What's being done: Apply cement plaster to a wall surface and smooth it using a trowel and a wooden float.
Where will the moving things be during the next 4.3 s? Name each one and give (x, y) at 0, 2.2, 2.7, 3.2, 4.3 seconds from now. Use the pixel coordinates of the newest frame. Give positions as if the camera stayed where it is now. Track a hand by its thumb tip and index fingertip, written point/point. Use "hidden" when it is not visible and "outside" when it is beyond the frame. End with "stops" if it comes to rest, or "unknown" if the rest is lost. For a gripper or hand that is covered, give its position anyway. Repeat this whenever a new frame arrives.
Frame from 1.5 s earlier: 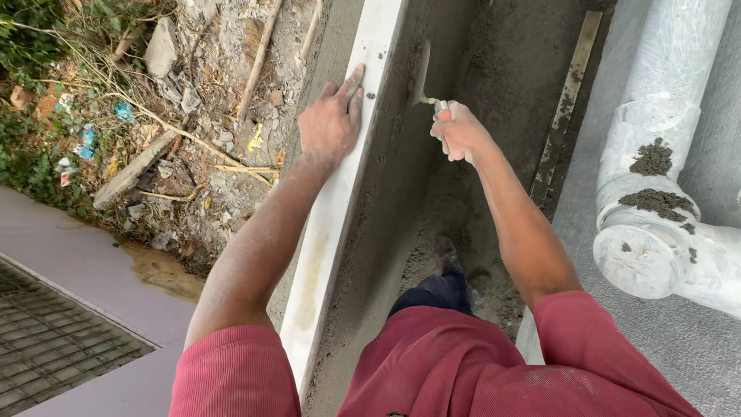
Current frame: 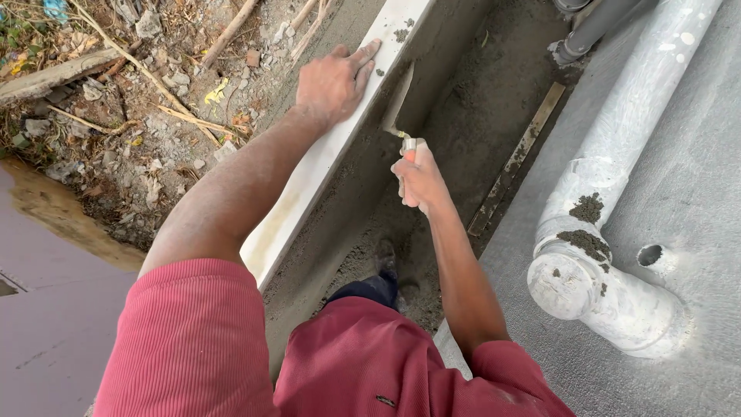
steel trowel with orange handle: (397, 122) (389, 248) (385, 261) (455, 283) (361, 242)
left hand: (371, 65)/(374, 42) (300, 152)/(293, 154) unknown
right hand: (397, 165)/(403, 150) (387, 248)/(391, 250) (384, 258)/(382, 261) (428, 326)/(432, 295) (356, 281)/(356, 272)

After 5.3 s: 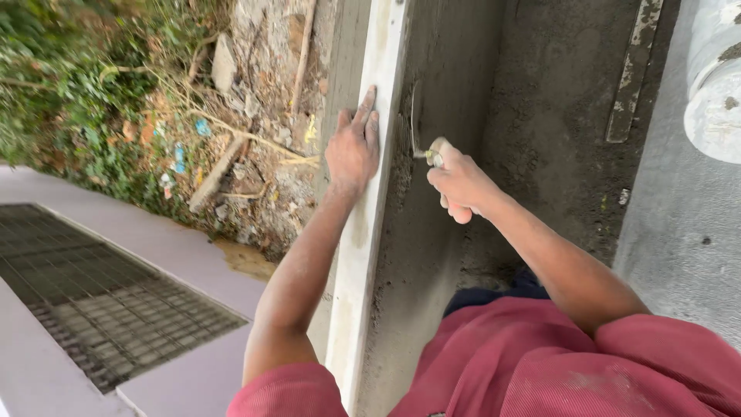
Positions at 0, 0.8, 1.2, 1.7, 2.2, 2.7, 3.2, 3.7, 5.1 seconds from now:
steel trowel with orange handle: (420, 141) (415, 127) (433, 162) (412, 211) (397, 254) (402, 216) (424, 174) (421, 191) (414, 143)
left hand: (375, 120)/(371, 95) (374, 126)/(370, 102) (371, 123)/(368, 99) (374, 120)/(371, 96) (379, 117)/(373, 120) (380, 114)/(374, 109) (376, 117)/(371, 93) (373, 120)/(369, 96) (372, 124)/(369, 101)
right hand: (438, 179)/(432, 165) (438, 161)/(429, 148) (447, 202)/(440, 186) (432, 257)/(426, 240) (415, 297)/(408, 277) (418, 255)/(415, 239) (435, 213)/(435, 200) (437, 232)/(435, 215) (429, 177)/(425, 163)

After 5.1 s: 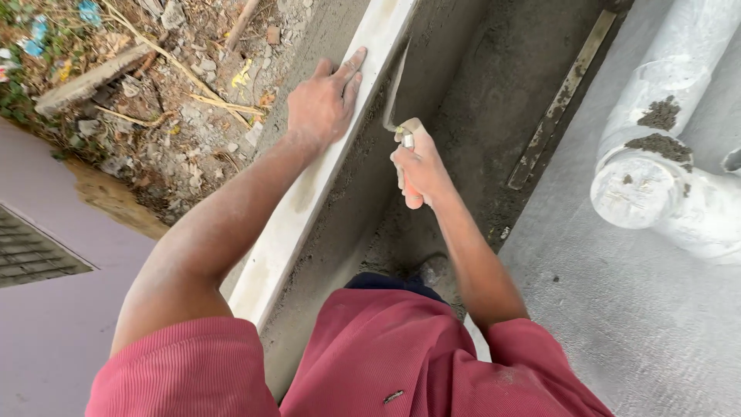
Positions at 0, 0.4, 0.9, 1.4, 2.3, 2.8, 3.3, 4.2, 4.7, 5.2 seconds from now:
steel trowel with orange handle: (394, 116) (423, 74) (409, 172) (440, 275) (424, 299) (405, 273) (390, 252) (490, 385) (366, 336) (330, 276)
left hand: (358, 79)/(361, 53) (360, 75)/(361, 50) (363, 75)/(364, 53) (357, 83)/(354, 54) (276, 185)/(284, 167) unknown
right hand: (396, 155)/(397, 140) (419, 120)/(422, 107) (397, 196)/(400, 200) (439, 286)/(433, 291) (421, 282)/(423, 293) unknown

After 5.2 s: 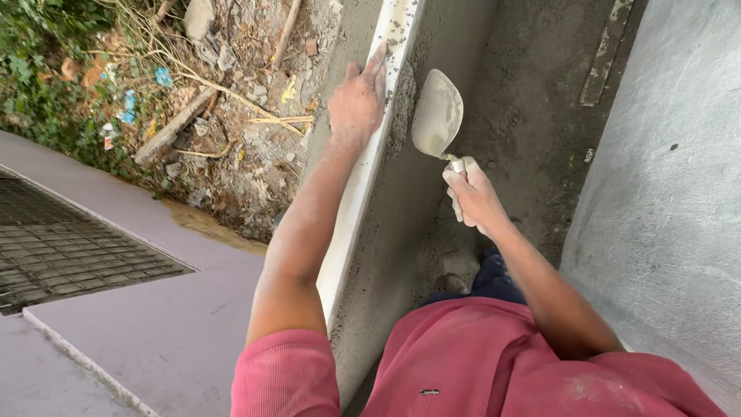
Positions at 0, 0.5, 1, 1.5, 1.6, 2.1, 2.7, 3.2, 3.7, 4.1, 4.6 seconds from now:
steel trowel with orange handle: (438, 133) (408, 130) (424, 100) (440, 89) (442, 69) (430, 96) (405, 157) (388, 201) (430, 150) (398, 172) (430, 105)
left hand: (383, 70)/(381, 44) (383, 73)/(382, 46) (383, 77)/(381, 49) (381, 77)/(378, 52) (382, 78)/(379, 53) (382, 76)/(380, 50) (384, 75)/(383, 47) (385, 76)/(380, 70) (385, 72)/(382, 48) (383, 74)/(381, 51) (380, 80)/(379, 57)
right hand: (449, 171)/(450, 171) (427, 179)/(431, 171) (439, 139)/(441, 125) (455, 135)/(450, 123) (451, 116)/(451, 106) (449, 148)/(444, 135) (424, 210)/(421, 193) (405, 247)/(407, 224) (432, 198)/(434, 185) (416, 225)/(415, 204) (443, 152)/(443, 137)

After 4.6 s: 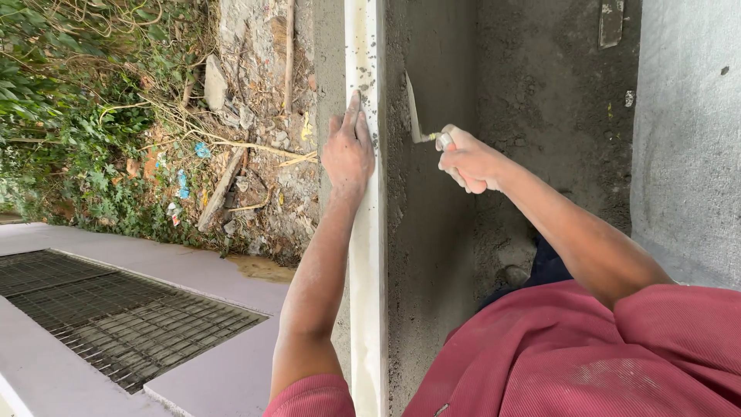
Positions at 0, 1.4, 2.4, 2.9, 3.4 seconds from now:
steel trowel with orange handle: (417, 125) (419, 164) (403, 273) (418, 248) (407, 273)
left hand: (362, 118)/(354, 97) (361, 118)/(354, 96) (371, 218)/(363, 194) (367, 220)/(360, 195) (366, 223)/(361, 199)
right hand: (443, 166)/(440, 151) (446, 203)/(443, 187) (425, 316)/(424, 295) (440, 289)/(437, 274) (436, 326)/(432, 305)

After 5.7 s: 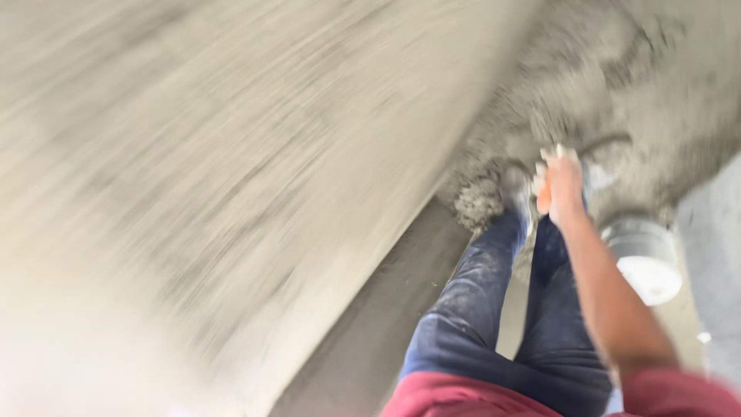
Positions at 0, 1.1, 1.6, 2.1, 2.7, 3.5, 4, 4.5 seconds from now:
steel trowel with orange handle: (550, 156) outside outside (415, 390) (373, 342) (279, 378) (185, 392) (275, 303)
right hand: (551, 155)/(546, 155) outside outside (407, 383)/(445, 388) (424, 380)/(439, 363) outside/(336, 411) outside (335, 367)/(319, 325)

